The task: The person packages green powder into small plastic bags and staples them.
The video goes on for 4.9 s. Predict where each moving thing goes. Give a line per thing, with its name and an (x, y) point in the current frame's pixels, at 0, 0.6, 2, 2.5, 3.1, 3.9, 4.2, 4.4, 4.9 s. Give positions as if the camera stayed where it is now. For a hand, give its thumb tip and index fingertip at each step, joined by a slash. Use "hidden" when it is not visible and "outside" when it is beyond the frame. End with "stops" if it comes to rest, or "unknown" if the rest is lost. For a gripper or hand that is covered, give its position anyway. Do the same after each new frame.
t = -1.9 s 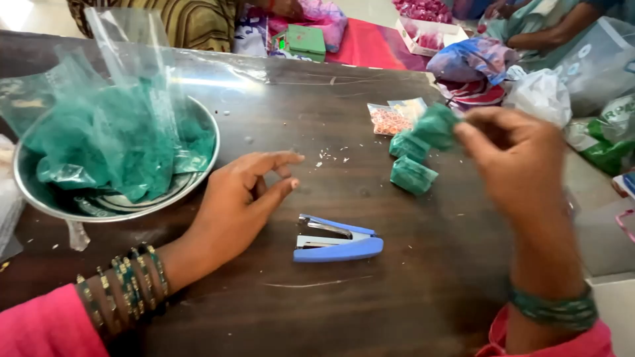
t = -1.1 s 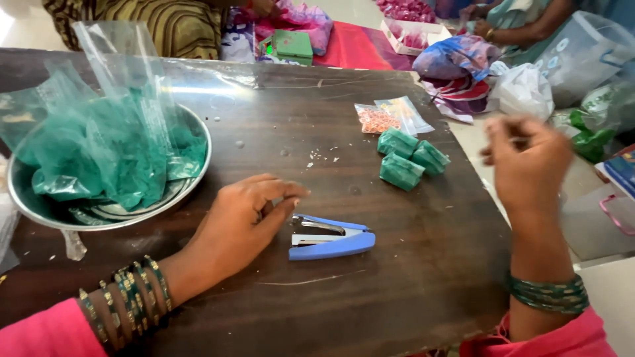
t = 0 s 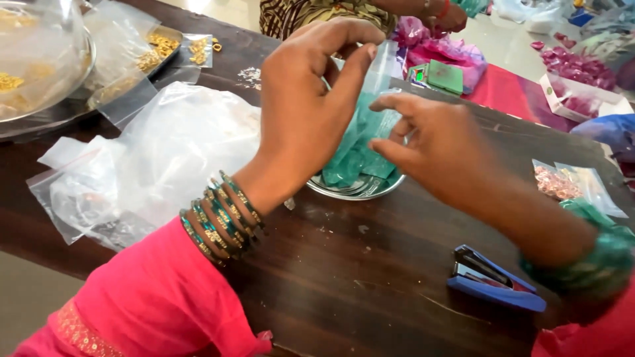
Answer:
clear bag of green powder: (365, 124) (471, 163) (503, 191) (498, 196) (514, 181) (500, 195) (502, 202) (494, 204) (491, 192)
left hand: (367, 47)/(372, 35) (398, 94)/(404, 86) (439, 213)/(439, 199) (452, 213)/(452, 197) (448, 213)/(446, 209) (461, 217)/(456, 191) (451, 222)/(453, 202) (454, 230)/(452, 211) (447, 217)/(448, 208)
right hand: (376, 144)/(374, 111) (515, 160)/(498, 141) (511, 178)/(510, 167) (530, 174)/(526, 160) (545, 173)/(556, 163) (510, 175)/(523, 168) (508, 182)/(510, 170) (509, 181)/(508, 168) (508, 174)/(512, 165)

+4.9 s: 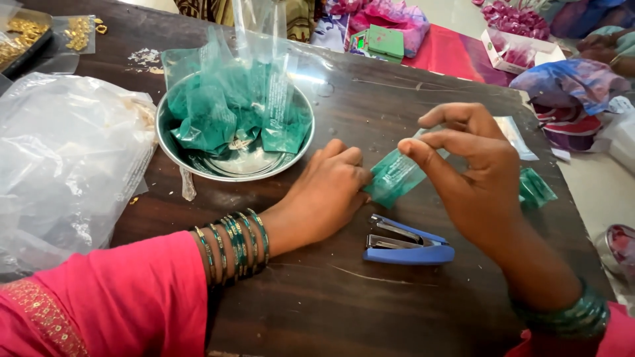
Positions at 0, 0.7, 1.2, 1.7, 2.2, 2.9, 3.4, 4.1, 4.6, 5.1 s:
clear bag of green powder: (399, 172) (403, 160) (390, 149) (389, 147) (392, 148) (406, 147) (410, 158) (409, 158) (407, 174) (398, 179)
left hand: (365, 200)/(365, 191) (364, 196)/(360, 188) (362, 190)/(355, 184) (360, 187)/(358, 178) (368, 194)/(367, 179) (376, 191)/(369, 177) (380, 190)/(377, 174) (382, 189)/(381, 179) (386, 196)/(381, 182) (381, 187)/(376, 178)
right hand: (408, 152)/(411, 143) (395, 213)/(396, 200) (393, 203)/(390, 188) (393, 199)/(391, 187) (390, 202)/(396, 195) (404, 195)/(413, 189) (405, 194)/(410, 163) (405, 192)/(418, 181) (421, 204)/(420, 180) (414, 197)/(421, 144)

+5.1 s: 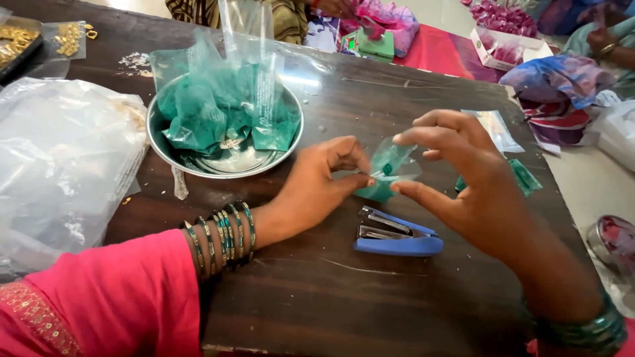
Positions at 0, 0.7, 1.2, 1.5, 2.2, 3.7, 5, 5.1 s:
blue stapler: (396, 234) (396, 234) (396, 234) (396, 234) (396, 234) (396, 234) (404, 246) (402, 246)
left hand: (369, 181)/(364, 172) (376, 182)/(371, 162) (369, 172)/(364, 166) (367, 167)/(358, 165) (366, 171)/(365, 146) (375, 169)/(371, 172) (376, 178)/(371, 180) (377, 178)/(368, 180)
right hand: (400, 189)/(404, 136) (394, 169)/(406, 153) (396, 206)/(387, 159) (392, 185)/(386, 172) (401, 172)/(401, 163) (395, 175)/(388, 166) (399, 182)/(392, 162) (394, 185)/(387, 175)

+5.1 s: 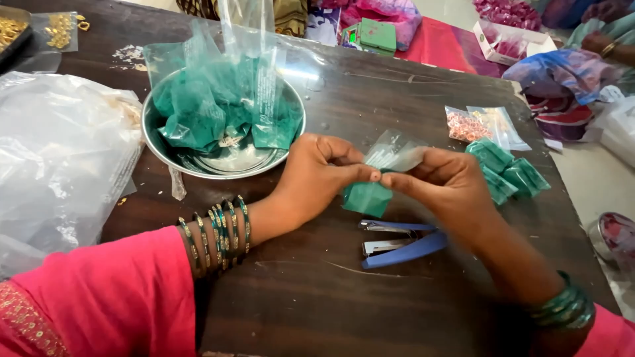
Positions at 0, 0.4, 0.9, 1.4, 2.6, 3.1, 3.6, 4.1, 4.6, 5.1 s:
clear bag of green powder: (377, 178) (379, 179) (371, 182) (371, 185) (375, 178) (375, 173) (381, 157) (371, 167) stops
left hand: (374, 175)/(365, 177) (374, 159)/(380, 159) (376, 158)/(377, 156) (377, 161)/(377, 156) (377, 175)/(376, 176) (374, 159)/(365, 175) (377, 157)/(379, 156) (370, 159)/(373, 147) (363, 152)/(363, 148) (367, 161)/(363, 155)
right hand: (392, 182)/(384, 172) (394, 176)/(394, 155) (397, 171)/(393, 159) (384, 187)/(376, 169) (391, 174)/(387, 165) (389, 169)/(393, 149) (395, 165)/(401, 145) (394, 167)/(396, 164) (392, 170)/(395, 172) (394, 171)/(402, 166)

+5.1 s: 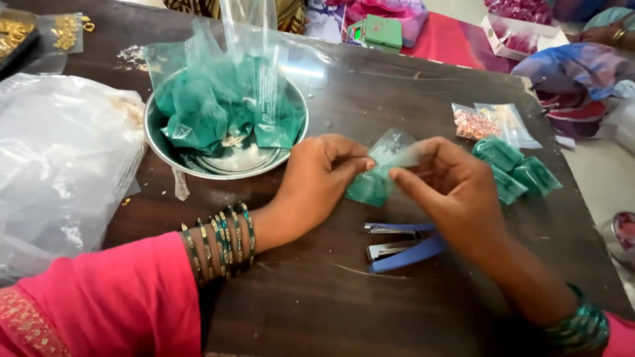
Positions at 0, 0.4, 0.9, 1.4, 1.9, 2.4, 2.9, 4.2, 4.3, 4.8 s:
clear bag of green powder: (378, 171) (377, 178) (385, 177) (377, 183) (377, 186) (375, 184) (371, 183) (372, 189) (372, 189) (374, 194)
left hand: (371, 164)/(367, 158) (366, 170)/(357, 166) (374, 176)/(365, 164) (370, 178)/(356, 185) (373, 177)/(373, 180) (376, 164)/(378, 168) (374, 166)/(375, 163) (373, 163)/(380, 162) (375, 167)/(377, 168) (377, 173)/(383, 167)
right hand: (399, 174)/(406, 169) (388, 184)/(384, 176) (394, 180)/(397, 184) (388, 181)/(390, 184) (395, 178)/(392, 169) (395, 177)/(394, 144) (395, 175)/(401, 157) (401, 176)/(394, 170) (400, 177)/(393, 169) (397, 172)/(398, 159)

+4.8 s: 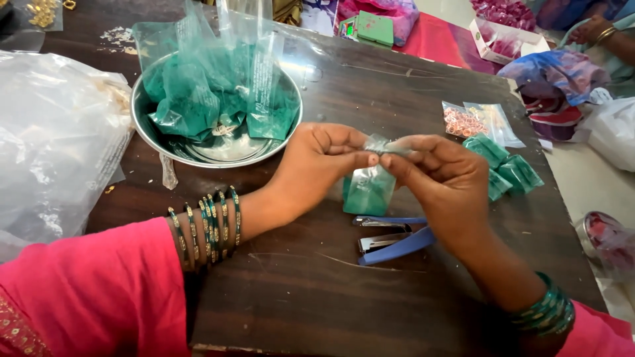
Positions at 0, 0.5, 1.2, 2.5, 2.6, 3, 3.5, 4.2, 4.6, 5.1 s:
left hand: (373, 160)/(379, 154) (362, 148)/(374, 145) (365, 146)/(372, 150) (357, 149)/(369, 145) (359, 146)/(370, 143) (365, 152)/(376, 148) (371, 154)/(380, 149) (362, 156)/(375, 150) (363, 150)/(374, 142) (362, 152)/(377, 146)
right hand: (394, 160)/(395, 147) (410, 154)/(396, 143) (394, 161)/(393, 151) (402, 162)/(389, 150) (405, 162)/(387, 150) (390, 167)/(380, 154) (397, 158)/(389, 147) (396, 163)/(389, 148) (399, 169)/(384, 149) (402, 161)/(393, 144)

